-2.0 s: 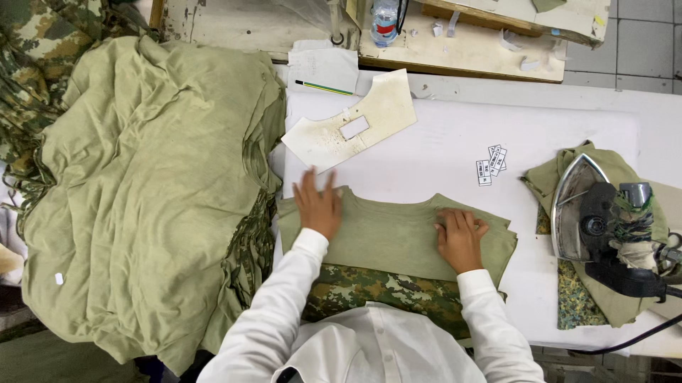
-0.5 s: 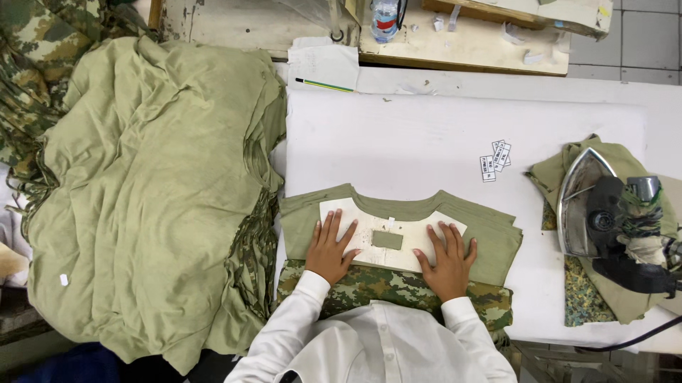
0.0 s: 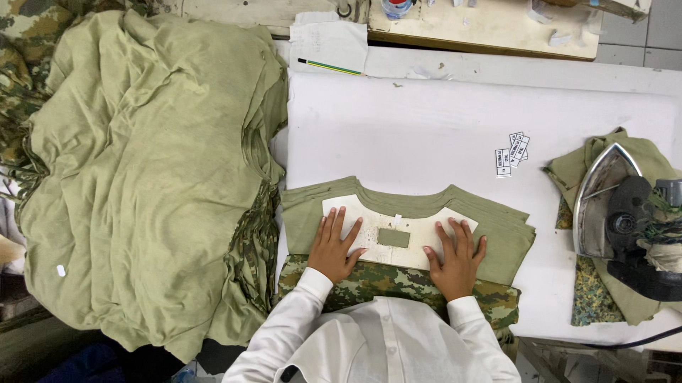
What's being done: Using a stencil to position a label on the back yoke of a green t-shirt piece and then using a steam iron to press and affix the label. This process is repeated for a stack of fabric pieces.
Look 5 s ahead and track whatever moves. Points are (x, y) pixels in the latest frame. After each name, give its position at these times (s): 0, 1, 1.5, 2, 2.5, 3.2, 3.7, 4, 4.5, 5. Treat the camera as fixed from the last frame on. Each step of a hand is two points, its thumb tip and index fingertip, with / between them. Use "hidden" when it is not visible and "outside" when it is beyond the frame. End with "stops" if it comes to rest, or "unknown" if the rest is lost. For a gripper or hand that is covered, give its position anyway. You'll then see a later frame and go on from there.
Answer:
cream cardboard neckline stencil: (395, 236) (395, 236) (397, 240) (398, 243) (397, 248) (388, 247) stops
small white printed label: (503, 162) (503, 162) (503, 162) (503, 162) (510, 165) (432, 250) (433, 243) (477, 193) (495, 171) (487, 180)
left hand: (367, 255)/(362, 223) (373, 257)/(364, 223) (375, 260)/(370, 226) (375, 262)/(370, 228) (374, 268)/(368, 233) (366, 267)/(363, 232) stops
right hand: (424, 252)/(438, 231) (425, 251)/(438, 231) (426, 255)/(439, 235) (503, 177)/(521, 180) (512, 173)/(523, 171) (437, 261)/(437, 255) (436, 253)/(439, 250) (482, 206)/(485, 198) (498, 184)/(503, 184) (486, 192)/(490, 190)

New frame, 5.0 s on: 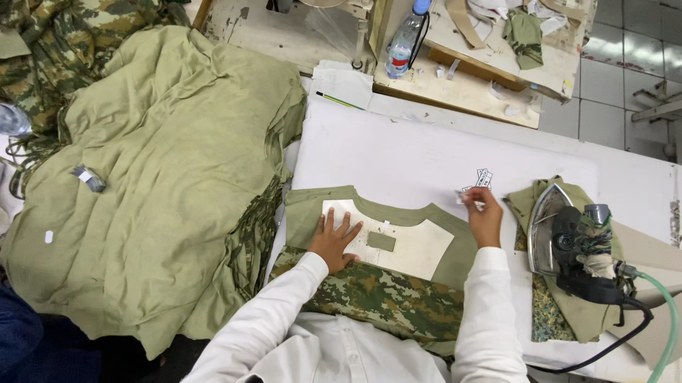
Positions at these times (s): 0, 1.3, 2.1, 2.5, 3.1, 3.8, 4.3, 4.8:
cream cardboard neckline stencil: (384, 240) (386, 240) (369, 233) (367, 233) (366, 233) (377, 213) (355, 151) (355, 151)
steam iron: (573, 243) (565, 237) (411, 248) (402, 237) (393, 242) (440, 248) (563, 241) (567, 244)
small white printed label: (465, 195) (383, 242) stops
left hand: (360, 263)/(361, 228) (361, 259)/(376, 239) (359, 264)/(370, 242) (356, 264)/(364, 237) (340, 238)/(320, 219) (341, 214)/(311, 174) (345, 258)/(348, 246) (313, 293)/(325, 291)
right hand: (464, 203)/(468, 199) (574, 231)/(597, 228) (407, 241)/(423, 234) (399, 213)/(418, 218) (396, 220)/(413, 230) (451, 223)/(474, 235) (576, 238)/(596, 236) (430, 343)/(431, 324)

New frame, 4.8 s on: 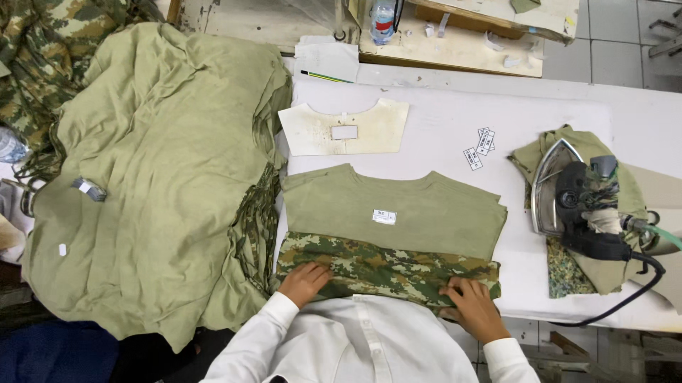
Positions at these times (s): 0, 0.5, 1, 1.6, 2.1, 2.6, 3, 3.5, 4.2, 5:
cream cardboard neckline stencil: (344, 131) (344, 131) (344, 131) (344, 131) (344, 131) (387, 123) (395, 213) (387, 215) (389, 218) (391, 218)
green t-shirt piece: (386, 274) (386, 271) (392, 215) (393, 214) (392, 220) stops
left hand: (320, 279)/(331, 277) (334, 259)/(337, 255) (343, 192)/(342, 188) (377, 224)/(391, 213) (309, 151)/(283, 136) (352, 146)/(359, 129) (343, 215)/(321, 193) (366, 220)/(366, 197) stops
right hand: (443, 316)/(442, 297) (424, 316)/(440, 287) (451, 214)/(446, 202) (459, 209)/(470, 196) (435, 212)/(445, 202) (384, 288)/(371, 278) (430, 255)/(426, 243) (429, 225)/(442, 205) (430, 222)/(440, 203) (434, 220)/(436, 203)

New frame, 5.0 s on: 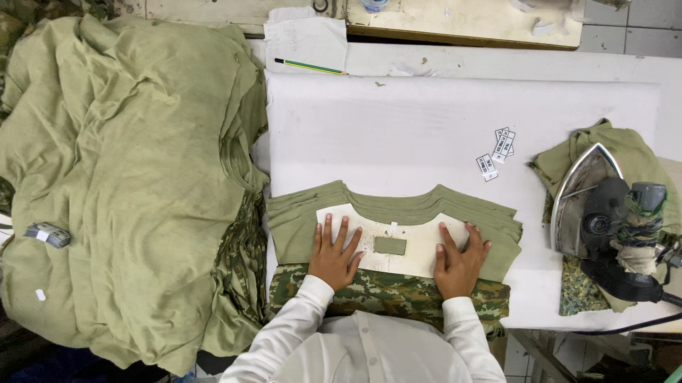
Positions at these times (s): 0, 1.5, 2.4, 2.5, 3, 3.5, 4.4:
cream cardboard neckline stencil: (391, 244) (396, 243) (392, 241) (392, 240) (396, 241) (394, 240) (371, 232)
steam iron: (604, 221) (604, 221) (604, 221) (604, 221) (607, 216) (505, 229) (413, 239)
small white printed label: (487, 167) (490, 165) (390, 238) (391, 238) (394, 244) (394, 243) (387, 236)
left hand: (364, 258)/(362, 233) (369, 274)/(371, 243) (366, 278)/(378, 258) (366, 276)/(377, 257) (366, 271)/(381, 253) (366, 269)/(381, 253) (364, 273)/(372, 249)
right hand: (439, 249)/(442, 231) (498, 178)/(512, 178) (396, 254)/(406, 246) (396, 253)/(407, 248) (615, 226)/outside (522, 261)/(541, 237) (400, 249)/(430, 241)

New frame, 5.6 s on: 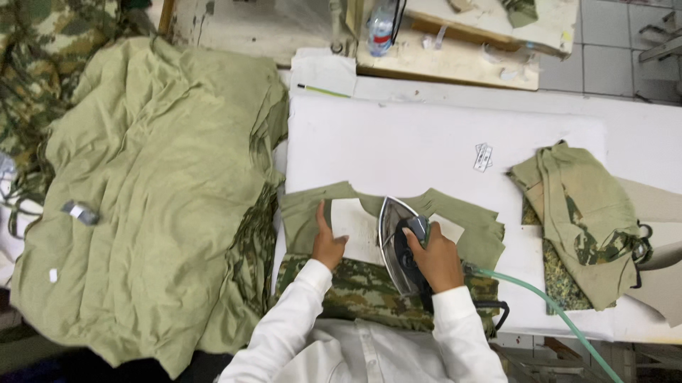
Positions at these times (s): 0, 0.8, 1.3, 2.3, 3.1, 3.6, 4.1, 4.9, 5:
cream cardboard neckline stencil: (370, 230) (346, 146) (346, 146) (346, 146) (346, 146) (346, 146) (346, 146) (372, 140) (372, 176)
steam iron: (407, 247) (568, 205) (573, 218) stops
green t-shirt piece: hidden hidden (394, 292) (416, 313) (389, 233) (394, 227) (398, 227) (393, 230) (403, 231)
left hand: (346, 244)/(319, 209) (355, 304)/(360, 289) (375, 313)/(375, 300) (409, 317)/(402, 310) (344, 211)/(343, 200) (357, 204)/(371, 182) (341, 189)/(346, 166) (329, 152)/(326, 142) (340, 173)/(300, 173)
right hand: (405, 237)/(432, 234) (556, 197)/(592, 182) (441, 310)/(440, 308) (459, 328)/(455, 327) (452, 220)/(444, 216) (449, 222)/(457, 206) (472, 231)/(483, 212) (486, 228)/(497, 218) (487, 223)/(500, 214)

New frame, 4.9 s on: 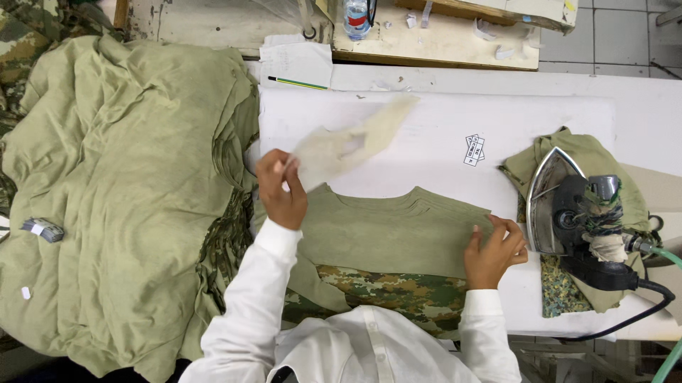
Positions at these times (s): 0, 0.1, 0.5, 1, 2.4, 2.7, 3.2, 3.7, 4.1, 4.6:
cream cardboard neckline stencil: (346, 144) (345, 187) (380, 241) stops
left hand: (292, 165)/(279, 160) (303, 191)/(245, 204) (325, 222)/(319, 202) (351, 234)/(349, 208) (355, 233)/(348, 204) (358, 223)/(344, 197) (363, 243)/(353, 209) stops
right hand: (478, 234)/(490, 225) (478, 231)/(491, 222) (408, 249)/(421, 223) (405, 232)/(421, 214) stops

